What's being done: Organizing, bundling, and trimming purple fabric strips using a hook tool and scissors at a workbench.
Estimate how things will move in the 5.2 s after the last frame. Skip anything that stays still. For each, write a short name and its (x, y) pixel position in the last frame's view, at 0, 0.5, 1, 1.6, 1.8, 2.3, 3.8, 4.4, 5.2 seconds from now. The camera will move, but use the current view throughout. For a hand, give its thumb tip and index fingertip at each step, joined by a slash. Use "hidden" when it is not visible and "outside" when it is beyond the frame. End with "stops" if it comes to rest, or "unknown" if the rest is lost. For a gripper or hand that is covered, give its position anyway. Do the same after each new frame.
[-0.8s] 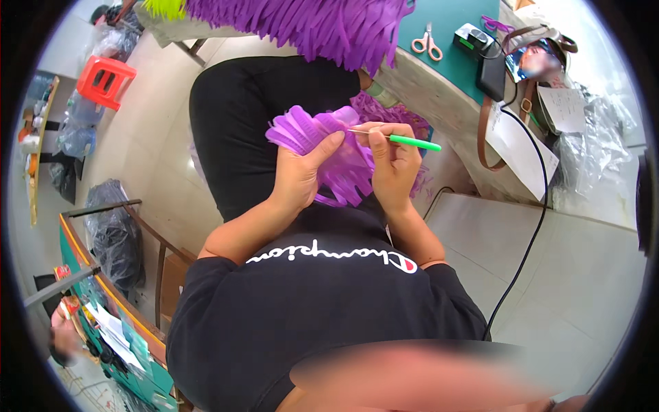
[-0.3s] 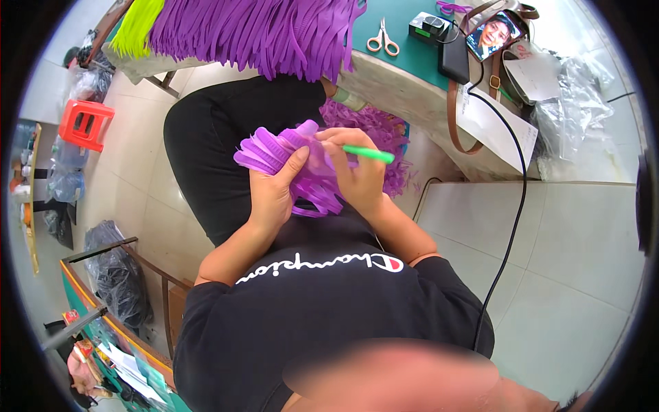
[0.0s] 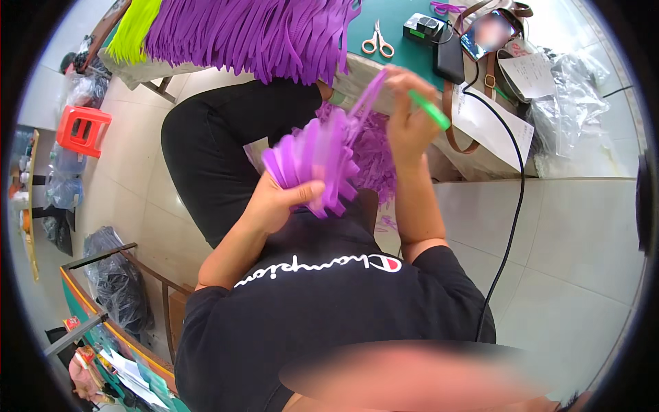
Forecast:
bundle of purple fabric strips: (312, 163) (301, 168) (297, 169) (300, 171) (298, 171) (294, 171) (296, 164) (313, 170) (318, 173)
green-handled hook tool: (424, 105) (398, 108) (402, 178) (388, 181) (373, 184) (358, 178) (364, 167) (460, 180) (406, 181)
thin sheer purple fabric scrap: (366, 101) (338, 120) hidden hidden hidden hidden hidden hidden hidden
left hand: (320, 182)/(319, 156) (297, 153)/(297, 149) (293, 147)/(294, 152) (298, 151)/(300, 155) (299, 150)/(300, 154) (297, 151)/(296, 152) (315, 161)/(283, 112) (305, 161)/(290, 120) (313, 167)/(305, 124)
right hand: (397, 81)/(395, 81) (367, 109)/(365, 110) (377, 168)/(374, 159) (358, 171)/(359, 163) (339, 172)/(345, 165) (329, 167)/(333, 161) (327, 160)/(349, 160) (437, 180)/(449, 176) (352, 171)/(387, 175)

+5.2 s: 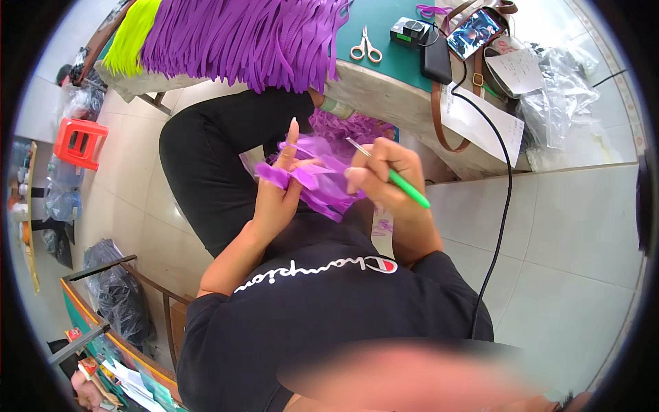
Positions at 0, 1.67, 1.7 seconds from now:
green-handled hook tool: (396, 179) (362, 186) (358, 187)
left hand: (306, 172)/(297, 130) (300, 157)/(305, 151) (298, 158)/(303, 152)
right hand: (343, 172)/(378, 175) (339, 173)/(342, 168) (330, 180)/(337, 171)

